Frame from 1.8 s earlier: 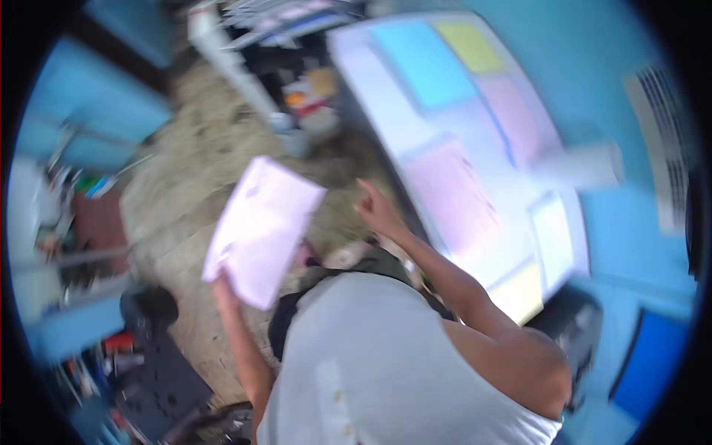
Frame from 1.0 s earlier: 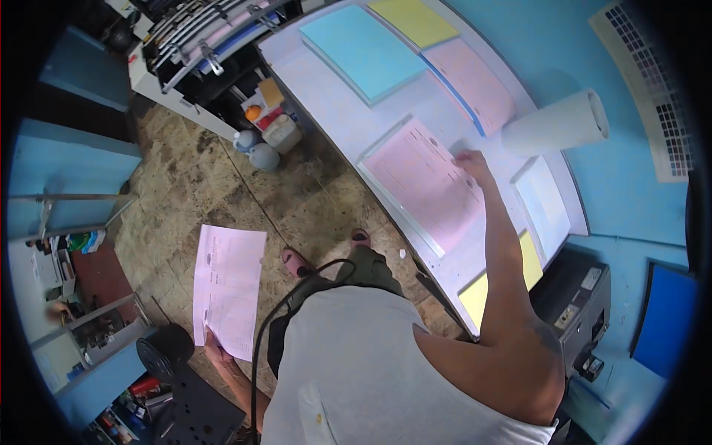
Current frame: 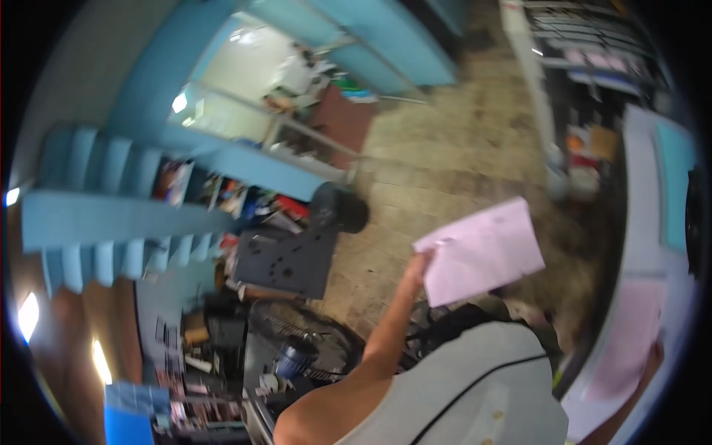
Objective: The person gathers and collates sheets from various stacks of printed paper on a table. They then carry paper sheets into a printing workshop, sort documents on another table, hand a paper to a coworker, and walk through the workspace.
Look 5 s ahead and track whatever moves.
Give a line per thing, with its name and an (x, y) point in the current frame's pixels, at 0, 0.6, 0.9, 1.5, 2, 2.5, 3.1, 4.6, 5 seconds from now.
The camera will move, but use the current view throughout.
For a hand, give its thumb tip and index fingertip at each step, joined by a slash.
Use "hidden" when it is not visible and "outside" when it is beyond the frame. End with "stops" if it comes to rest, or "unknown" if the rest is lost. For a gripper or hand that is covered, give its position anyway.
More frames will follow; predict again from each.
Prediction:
pink printed form sheet: (482, 253) (480, 253) (479, 257) (489, 249) (494, 250) (503, 247) (508, 248) (493, 236) (473, 227)
pink printed form sheet: (627, 338) (627, 331) (629, 329) (629, 330) (627, 323) (617, 344) stops
left hand: (428, 246)/(434, 245) (434, 251)/(437, 248) (435, 250)/(438, 247) (442, 243)/(446, 241) (448, 236)/(452, 233) (458, 222)/(462, 217) (463, 221)/(470, 218) (430, 209)/(437, 208) (422, 198)/(428, 202)
right hand: (653, 341)/(650, 339) (656, 327)/(653, 327) (657, 325)/(654, 325) (656, 328)/(656, 325) (641, 351)/(641, 357) (573, 345)/(596, 323) unknown

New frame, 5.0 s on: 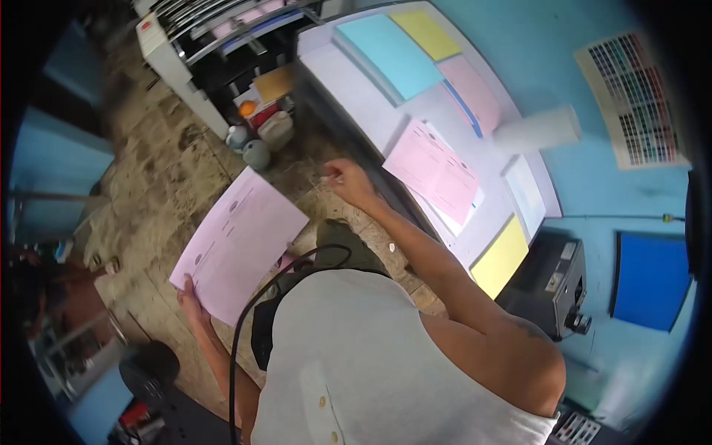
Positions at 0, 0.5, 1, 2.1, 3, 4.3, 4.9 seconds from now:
pink printed form sheet: (238, 245) (238, 204) (239, 206) (194, 158) (95, 50) hidden hidden
pink printed form sheet: (433, 172) (433, 172) (433, 172) (433, 172) (433, 172) (452, 203) (486, 172)
left hand: (186, 276)/(193, 272) (189, 230)/(194, 228) (190, 239)/(195, 235) (148, 248)/(150, 242) (226, 278)/(225, 278) (219, 214)/(220, 208) (218, 252)/(220, 253)
right hand: (327, 181)/(329, 167) (400, 186)/(421, 160) (308, 147)/(308, 129) (174, 108)/(174, 112) (304, 170)/(303, 169) (419, 213)/(431, 197) (514, 162)/(508, 167)

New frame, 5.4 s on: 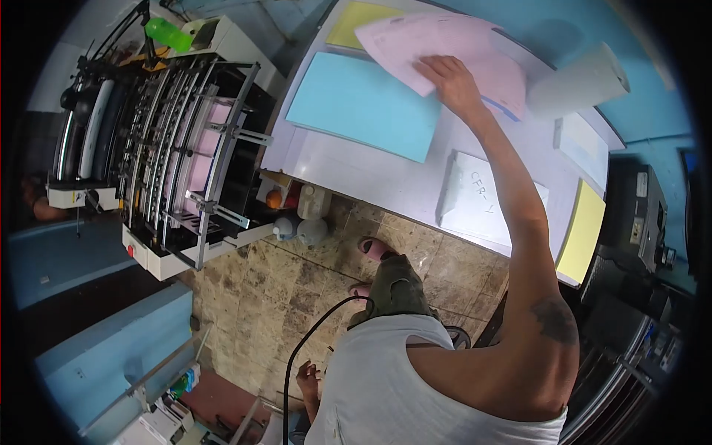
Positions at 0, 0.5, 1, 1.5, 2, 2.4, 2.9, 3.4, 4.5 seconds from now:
pink printed form sheet: (425, 47) (468, 69) (472, 76) (488, 83) (482, 69) (467, 75) (462, 87) (462, 87) hidden
left hand: (312, 366)/(308, 359) (316, 367)/(312, 360) (295, 346)/(293, 338) (311, 358)/(308, 352) (302, 353)/(298, 344) (310, 355)/(303, 350) (319, 370)/(314, 366) (326, 401)/(325, 398) outside
right hand: (445, 79)/(423, 63) (527, 118)/(521, 122) (479, 117)/(476, 118) (537, 109)/(533, 112) (536, 82)/(540, 80) (478, 104)/(477, 99) (443, 105)/(443, 98) (299, 299)/(294, 295) (215, 381)/(214, 378)

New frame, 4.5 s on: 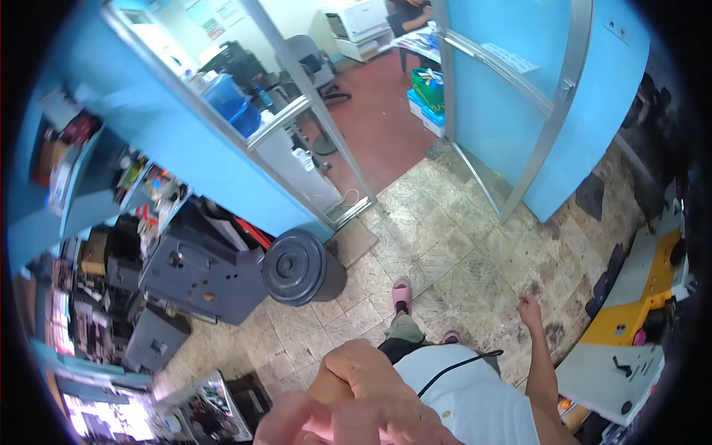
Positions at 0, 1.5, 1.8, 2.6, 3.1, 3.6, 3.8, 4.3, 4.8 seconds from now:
left hand: outside (372, 260)/(364, 255) (344, 320)/(337, 319) (319, 405)/(322, 407) (259, 412)/(263, 414) (201, 374)/(202, 371) (196, 352)/(197, 347) (220, 347)/(223, 340) (215, 385)/(216, 385)
right hand: (519, 305)/(520, 300) (532, 265)/(530, 263) (477, 239)/(476, 238) (316, 291)/(317, 287) (238, 322)/(240, 319) (257, 320)/(263, 318) (305, 370)/(313, 371) (325, 385)/(332, 384) (316, 329)/(319, 330)

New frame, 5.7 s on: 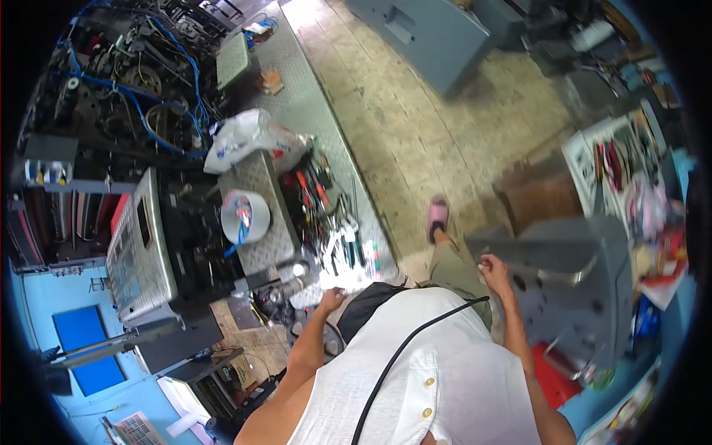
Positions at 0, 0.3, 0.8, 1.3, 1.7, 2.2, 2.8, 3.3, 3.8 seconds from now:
left hand: (348, 296)/(342, 290) (337, 222)/(332, 221) (303, 95)/(303, 102) (280, 18)/(278, 24) (276, 6)/(275, 12) outside outside outside outside
right hand: (481, 267)/(484, 257) (473, 128)/(473, 120) (416, 38)/(419, 38) (383, 5)/(383, 7) outside outside outside outside outside

